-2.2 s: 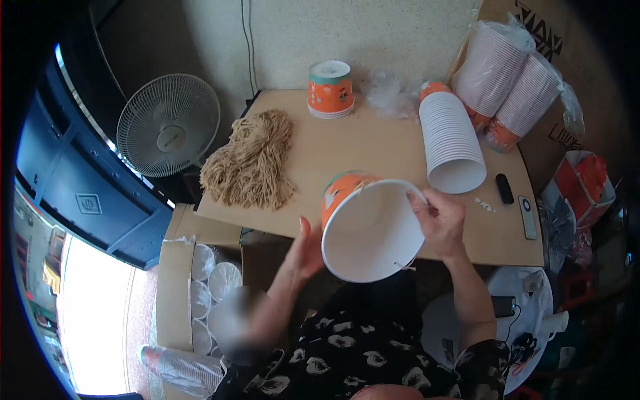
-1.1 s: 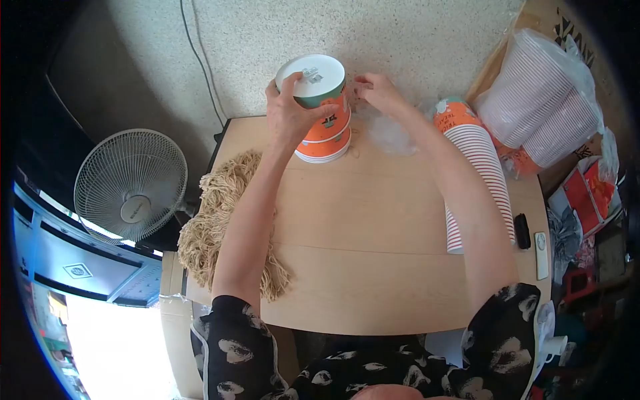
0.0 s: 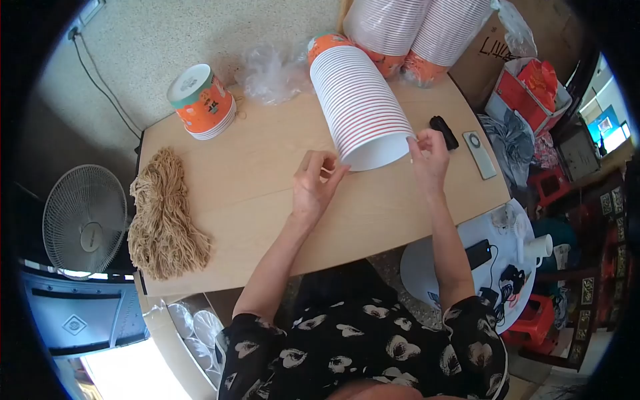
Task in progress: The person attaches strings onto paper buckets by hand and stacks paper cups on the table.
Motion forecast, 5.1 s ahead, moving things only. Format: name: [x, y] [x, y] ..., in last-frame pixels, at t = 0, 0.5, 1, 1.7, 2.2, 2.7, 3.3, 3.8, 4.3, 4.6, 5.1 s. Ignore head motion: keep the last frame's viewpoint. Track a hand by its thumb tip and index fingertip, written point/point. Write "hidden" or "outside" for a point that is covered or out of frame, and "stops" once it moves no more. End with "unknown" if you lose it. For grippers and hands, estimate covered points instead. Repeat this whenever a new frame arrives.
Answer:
orange and green paper bucket: [377, 147] [374, 149] [386, 172] [283, 206] [269, 195] stops
piece of tan string: hidden hidden hidden hidden hidden [196, 260] [290, 290] [311, 275] [301, 264] [305, 263] [321, 257]
left hand: [346, 168]/[334, 162] [349, 158]/[337, 155] [348, 180]/[341, 164] [241, 247]/[241, 230] [188, 244]/[184, 246] [200, 265]/[196, 265] [329, 316]/[327, 312] [298, 276]/[299, 271] [295, 276]/[295, 261] [289, 269]/[291, 262] [265, 257]/[260, 241]
right hand: [408, 141]/[418, 137] [409, 142]/[417, 142] [414, 198]/[432, 154] [310, 242]/[300, 198] [320, 237]/[319, 214] outside [321, 313]/[311, 288] [319, 277]/[318, 269] [310, 266]/[309, 264] [312, 265]/[312, 263] [321, 261]/[320, 256]

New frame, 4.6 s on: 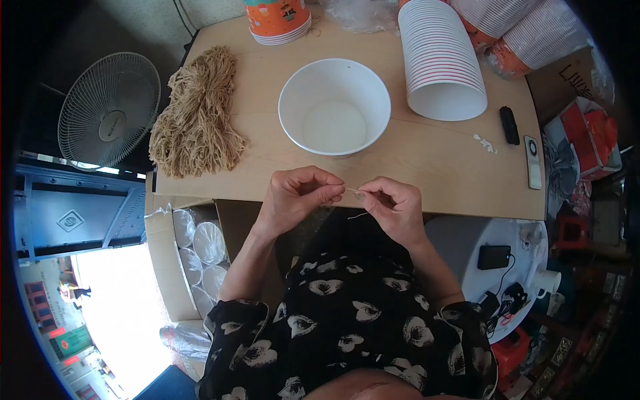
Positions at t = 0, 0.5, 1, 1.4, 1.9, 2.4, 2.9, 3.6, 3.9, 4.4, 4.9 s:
orange and green paper bucket: [334, 107] [334, 107] [330, 109] [327, 111] [334, 108] [331, 106] [331, 99] [318, 115] stops
piece of tan string: [354, 191] [375, 189] [368, 153] [362, 146] [372, 150] [372, 148] [385, 134] [390, 119] [402, 138] [411, 134] [398, 131]
left hand: [335, 191]/[339, 185] [315, 168]/[318, 147] [326, 140]/[329, 109] [335, 144]/[340, 114] [358, 156]/[365, 125] [358, 140]/[357, 137] [373, 137]/[376, 124] [375, 124]/[373, 118] [395, 128]/[391, 133] [394, 135]/[391, 140] [383, 130]/[392, 133]
right hand: [361, 196]/[361, 193] [375, 193]/[375, 188] [364, 154]/[373, 150] [359, 149]/[367, 145] [368, 150]/[372, 148] [370, 145]/[372, 143] [372, 139]/[373, 125] [385, 119]/[378, 104] [399, 152]/[399, 98] [419, 139]/[414, 115] [417, 136]/[417, 125]

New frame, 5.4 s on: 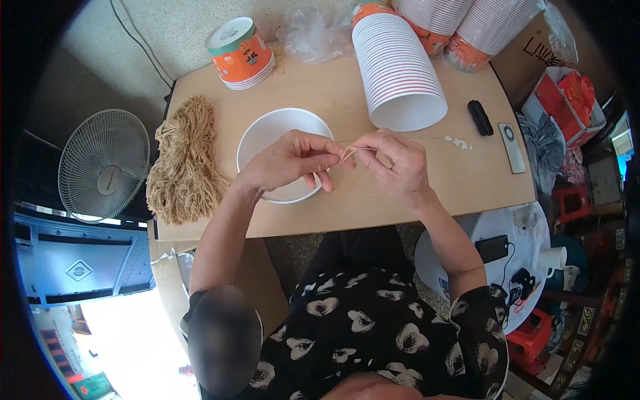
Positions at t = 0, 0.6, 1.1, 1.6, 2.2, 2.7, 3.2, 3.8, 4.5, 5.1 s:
piece of tan string: [351, 150] [361, 149] [363, 141] [360, 146] [352, 151] [349, 153] [350, 154] [349, 153] [347, 166] [348, 169]
right hand: [362, 151]/[361, 145] [374, 152]/[376, 145] [363, 147]/[361, 142] [358, 152]/[356, 149] [350, 155]/[349, 160] [351, 153]/[350, 160] [360, 149]/[351, 162] [361, 146]/[351, 149] [350, 165]/[345, 159] [352, 168]/[349, 167]

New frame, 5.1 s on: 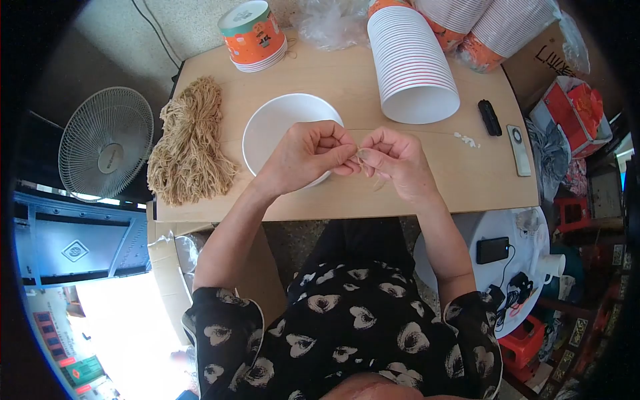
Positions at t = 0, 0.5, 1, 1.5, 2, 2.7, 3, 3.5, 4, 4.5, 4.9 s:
orange and green paper bucket: [293, 141] [293, 141] [293, 141] [293, 141] [293, 141] [293, 141] [293, 141] [293, 141] [287, 137] [295, 123] [285, 125]
piece of tan string: [360, 154] [359, 150] [359, 151] [359, 148] [360, 150] [359, 152] [361, 150] [363, 148] [371, 176] [342, 205] [301, 195]
left hand: [353, 149]/[353, 151] [352, 149]/[352, 148] [352, 150]/[352, 151] [348, 144]/[349, 147] [352, 153]/[352, 151] [345, 163]/[352, 145] [346, 166]/[353, 151] [350, 159]/[348, 158] [333, 171]/[333, 163] [255, 119]/[254, 97] [306, 85]/[322, 75]
right hand: [364, 152]/[361, 152] [362, 149]/[356, 149] [364, 149]/[362, 150] [367, 146]/[364, 146] [367, 144]/[363, 147] [366, 146]/[363, 144] [370, 141]/[367, 143] [369, 147]/[369, 148] [405, 190]/[405, 188] [406, 253]/[407, 250] [363, 257]/[359, 255]

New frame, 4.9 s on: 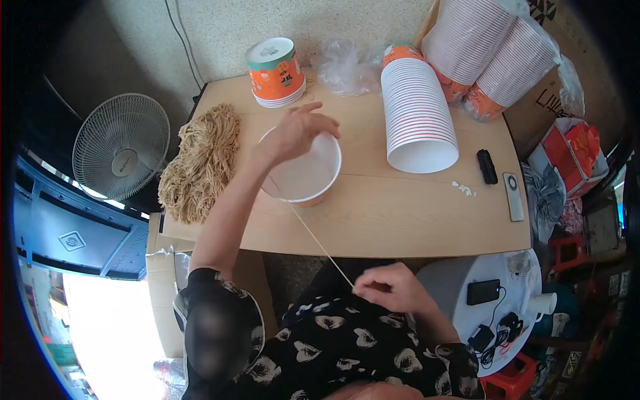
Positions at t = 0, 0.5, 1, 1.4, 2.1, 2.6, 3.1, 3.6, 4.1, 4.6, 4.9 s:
orange and green paper bucket: [300, 166] [300, 161] [300, 161] [304, 174] [297, 178] [302, 177] [313, 179] [313, 186] [320, 180] stops
piece of tan string: [310, 232] [297, 209] [285, 202] [266, 190] [272, 176] [278, 173] [293, 203] [299, 201] [311, 190] [316, 184] [320, 186]
left hand: [323, 132]/[338, 125] [335, 259]/[338, 249] [307, 241]/[308, 235] [261, 224]/[259, 220] [300, 211]/[298, 212] [301, 209]/[298, 208] [299, 211]/[294, 205] [281, 186]/[279, 179] [307, 188]/[312, 183] [302, 186]/[306, 179] [312, 189]/[311, 173]
right hand: [360, 292]/[357, 289] [355, 253]/[353, 255] [355, 175]/[346, 159] [325, 205]/[320, 202] [313, 208]/[308, 200] [309, 198]/[306, 195] [304, 200]/[307, 196] [318, 200]/[315, 197] [317, 196]/[318, 193] [335, 177]/[329, 174] [329, 193]/[323, 181]

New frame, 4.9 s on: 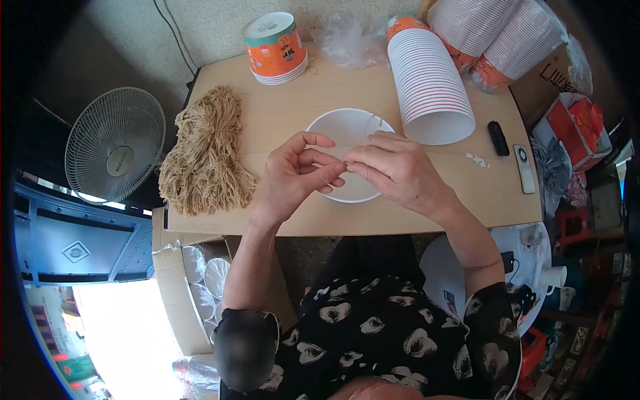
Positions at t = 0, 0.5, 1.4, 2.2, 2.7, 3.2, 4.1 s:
left hand: [337, 165]/[332, 147] [336, 164]/[341, 155] [332, 176]/[338, 172] [332, 172]/[333, 162] [331, 163]/[334, 163] [333, 170]/[336, 165] [337, 178]/[338, 172]
right hand: [356, 168]/[350, 156] [366, 161]/[367, 152] [356, 160]/[355, 159] [348, 161]/[341, 161] [344, 186]/[355, 173] [348, 176]/[348, 171] [348, 175]/[347, 173]

